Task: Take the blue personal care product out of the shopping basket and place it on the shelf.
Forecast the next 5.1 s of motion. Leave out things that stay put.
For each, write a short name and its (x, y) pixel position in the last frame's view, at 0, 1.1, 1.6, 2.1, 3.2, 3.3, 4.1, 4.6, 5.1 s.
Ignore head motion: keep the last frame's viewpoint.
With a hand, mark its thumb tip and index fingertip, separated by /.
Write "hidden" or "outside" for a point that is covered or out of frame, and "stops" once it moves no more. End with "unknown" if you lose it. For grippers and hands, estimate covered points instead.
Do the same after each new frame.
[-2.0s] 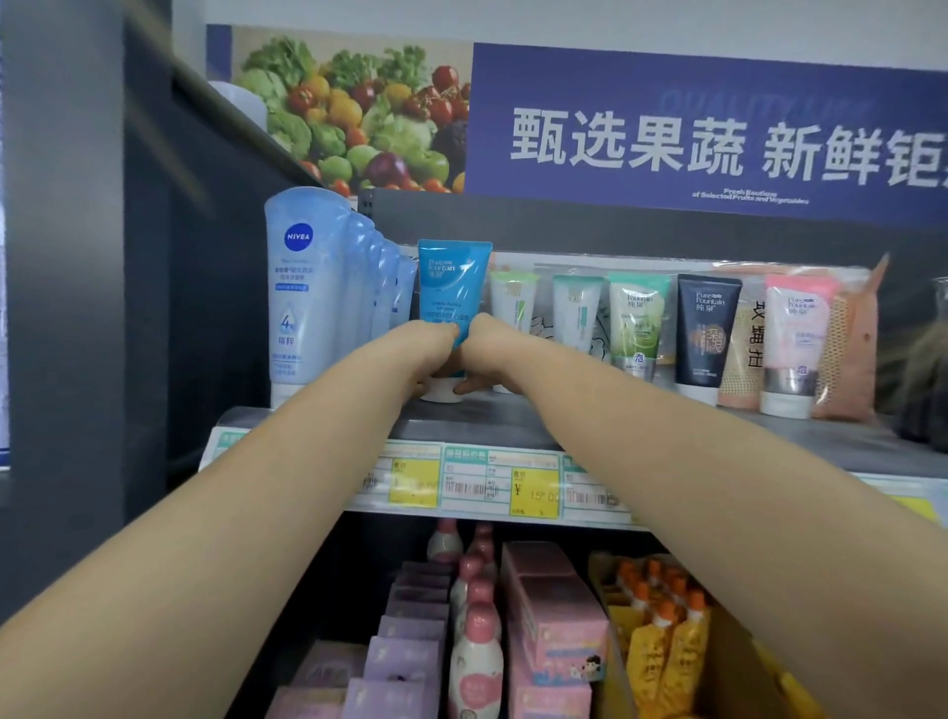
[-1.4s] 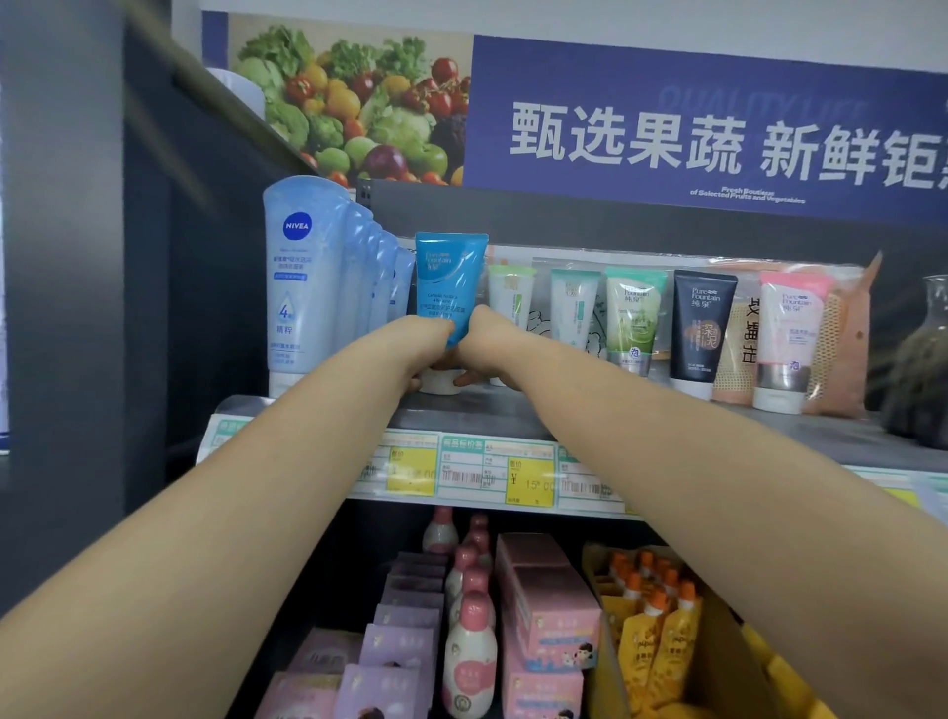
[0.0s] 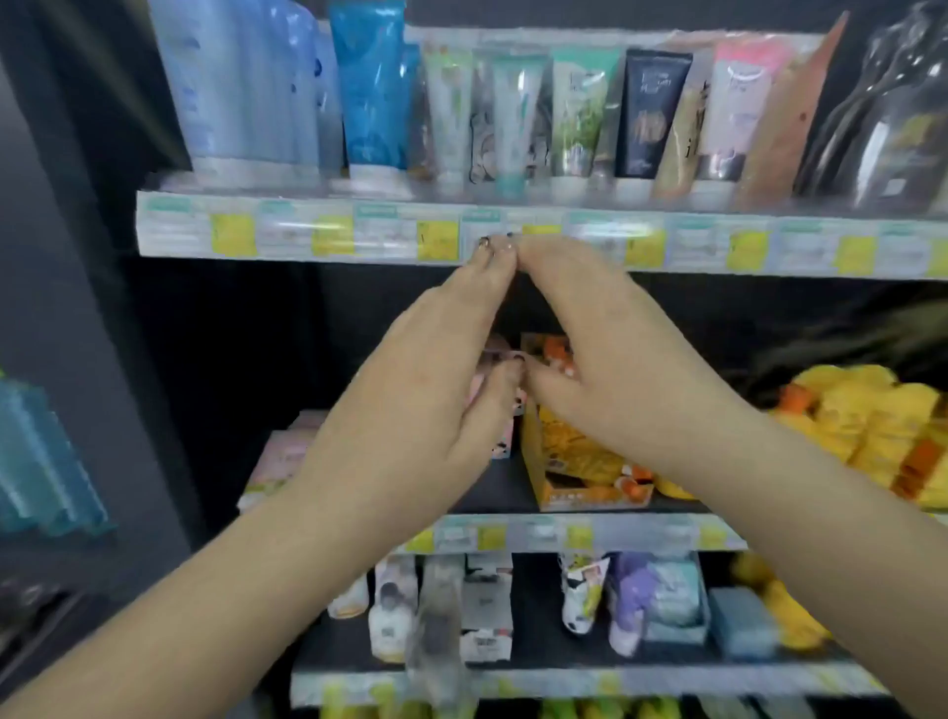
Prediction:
blue tube with white cap: hidden hidden outside outside outside outside (358, 68) (364, 75) (355, 63)
right hand: (504, 348)/(482, 256) outside outside outside outside outside (324, 116)/(372, 99) (338, 135)/(385, 107) (363, 95)/(380, 92)

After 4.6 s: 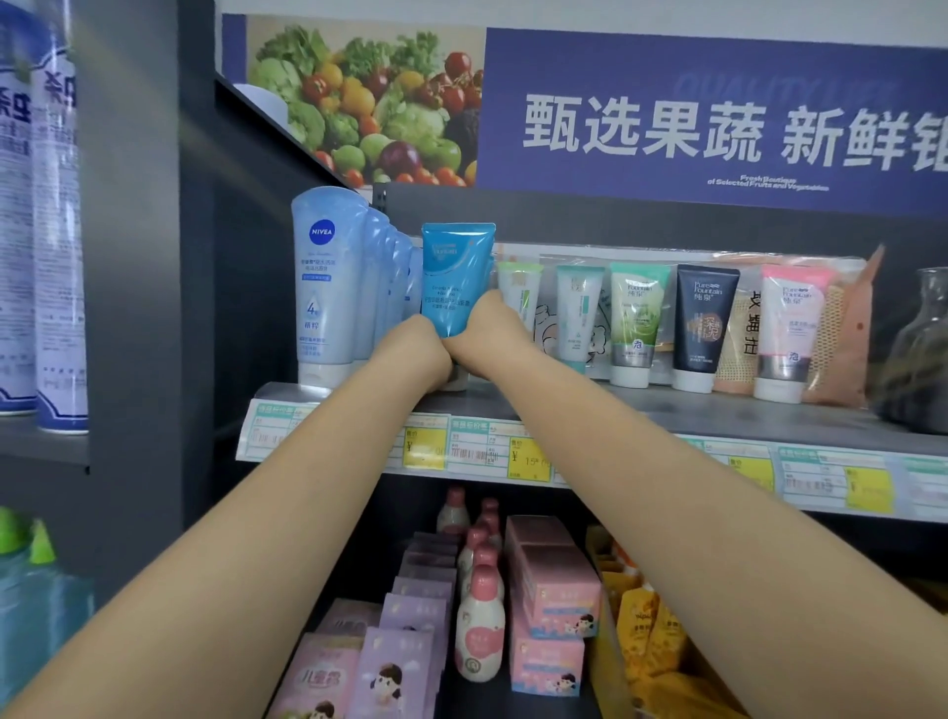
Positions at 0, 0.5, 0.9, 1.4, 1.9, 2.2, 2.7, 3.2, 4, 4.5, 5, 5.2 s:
blue tube with white cap: (453, 289) (457, 293) (463, 313) (463, 313) (463, 313) (463, 313) (463, 313) (463, 313) (463, 313) hidden hidden hidden
blue tube with white cap: outside outside outside outside outside outside outside outside (534, 636) (491, 232) (445, 278) (446, 287)
left hand: (448, 363)/(439, 354) (461, 326)/(444, 287) (532, 521)/(534, 386) outside outside outside outside outside unknown
right hand: (425, 336)/(466, 311) (462, 318)/(478, 317) (534, 514)/(512, 423) outside outside outside outside outside outside (434, 312)/(463, 298) (398, 357)/(430, 332) (401, 363)/(436, 340)

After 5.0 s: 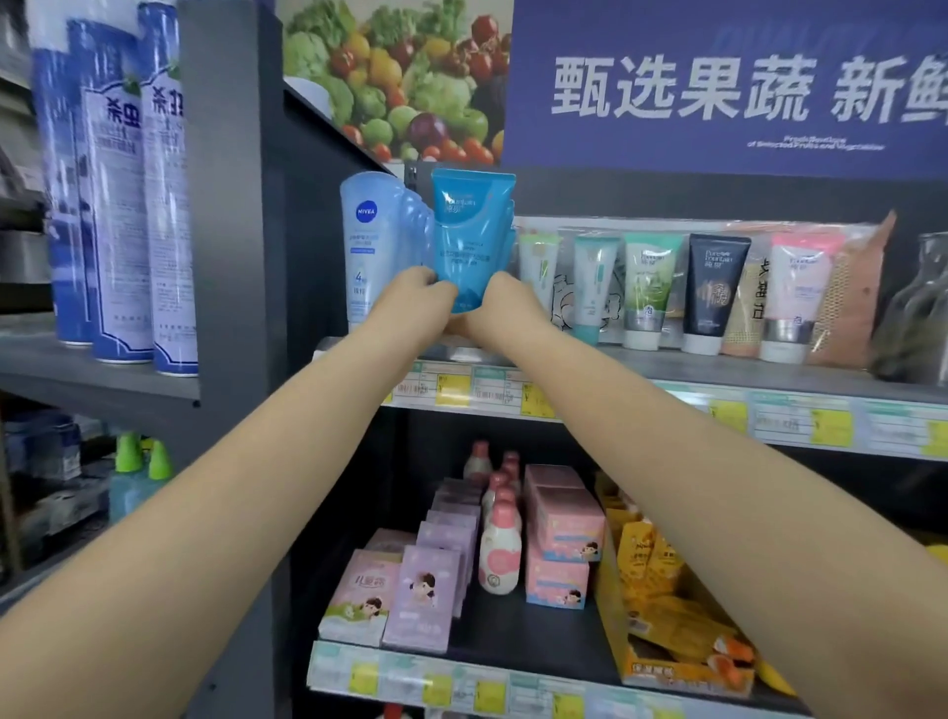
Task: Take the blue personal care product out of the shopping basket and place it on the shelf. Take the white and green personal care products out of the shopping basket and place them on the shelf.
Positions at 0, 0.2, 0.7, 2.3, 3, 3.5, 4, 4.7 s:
white and light green tube: hidden hidden hidden outside outside (657, 509) (592, 222) (552, 280)
left hand: (450, 291)/(461, 298) (457, 294)/(462, 303) (479, 363)/(475, 312) outside outside (567, 426)/(577, 475) (515, 337)/(521, 340) (501, 344)/(513, 347)
right hand: (430, 317)/(457, 297) (432, 322)/(462, 304) (477, 356)/(511, 279) outside outside (601, 554)/(613, 513) (553, 240)/(568, 231) (522, 293)/(540, 287)

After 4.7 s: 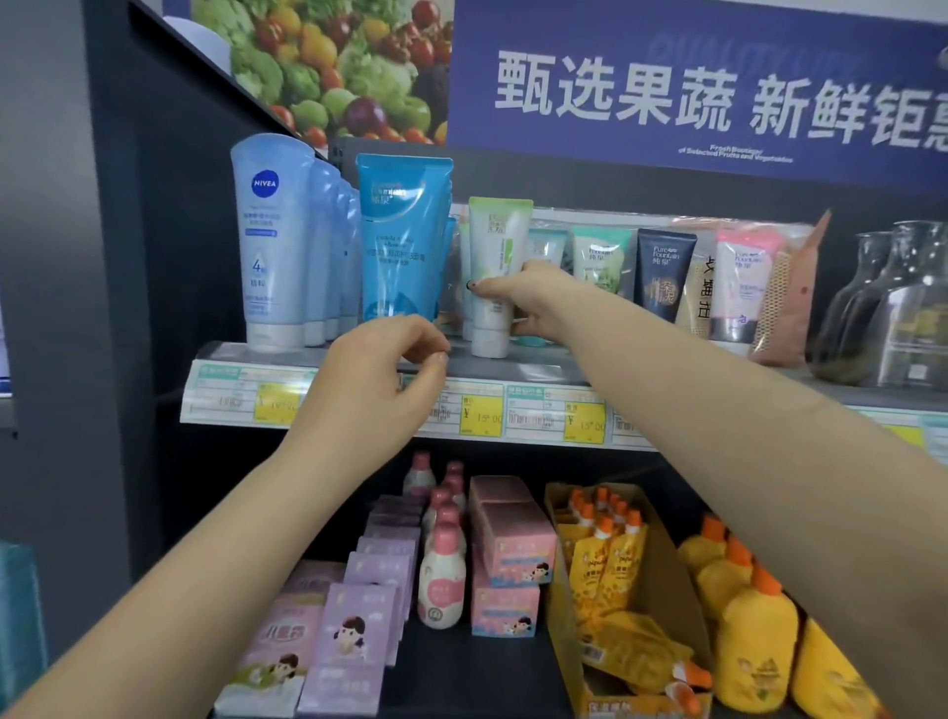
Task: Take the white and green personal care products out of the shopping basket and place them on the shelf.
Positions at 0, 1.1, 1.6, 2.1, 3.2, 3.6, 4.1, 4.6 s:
white and light green tube: hidden hidden hidden outside (566, 718) (558, 148) (488, 264) (500, 271)
left hand: (436, 349)/(450, 352) outside unknown
right hand: (463, 288)/(484, 282) outside outside outside outside (492, 177)/(528, 184) (452, 277)/(491, 268) (468, 300)/(503, 293)

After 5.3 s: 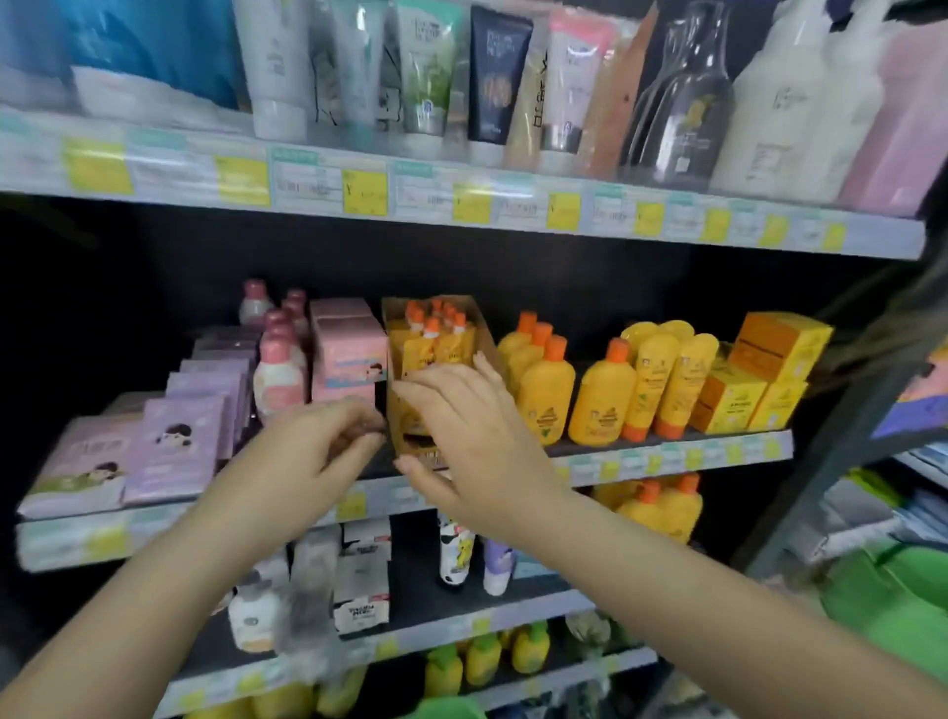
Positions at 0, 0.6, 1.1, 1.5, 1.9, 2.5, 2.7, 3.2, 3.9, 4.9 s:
white and light green tube: hidden hidden outside outside outside outside (249, 691) (256, 105) outside outside
left hand: (388, 436)/(395, 436) outside outside unknown
right hand: (401, 452)/(397, 392) outside/(413, 675) outside outside outside outside/(309, 693) outside/(279, 696) (197, 253)/(246, 186) (175, 13)/(262, 11) (238, 138)/(312, 40)

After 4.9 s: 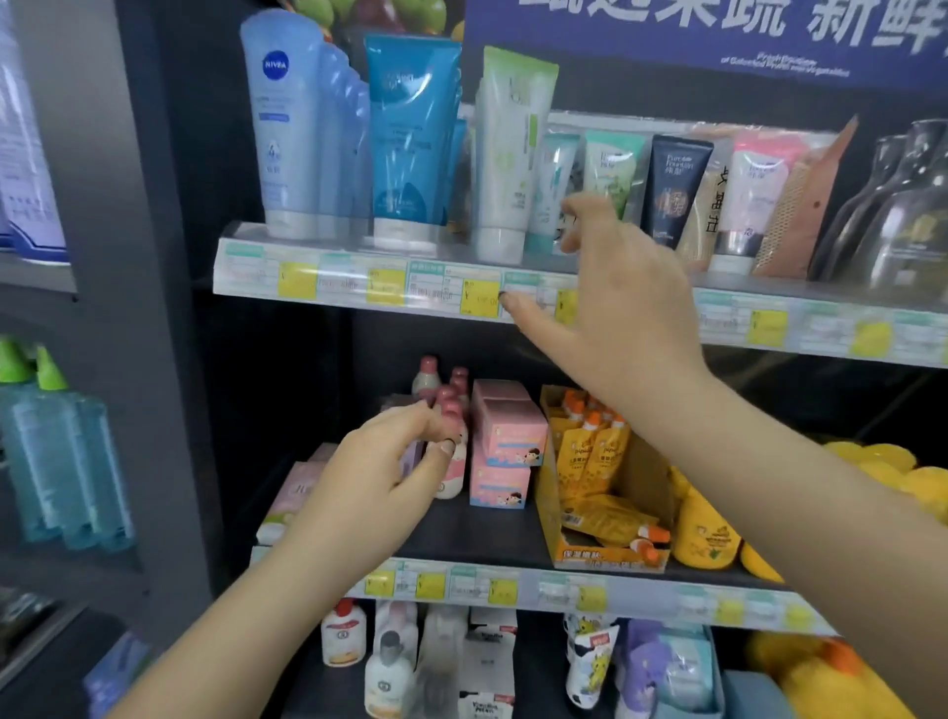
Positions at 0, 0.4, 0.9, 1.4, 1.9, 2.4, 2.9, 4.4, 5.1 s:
white and teal tube with teal cap: hidden hidden hidden hidden outside outside (536, 683) (586, 175) (598, 194)
left hand: (449, 437)/(463, 446) (445, 625)/(449, 631) outside outside outside outside (519, 613)/(474, 638) (561, 238)/(570, 231) (499, 436)/(512, 400)
right hand: (502, 280)/(561, 205) (485, 661)/(498, 596) outside outside outside outside outside/(508, 679) (560, 233)/(571, 224) (567, 473)/(559, 422)

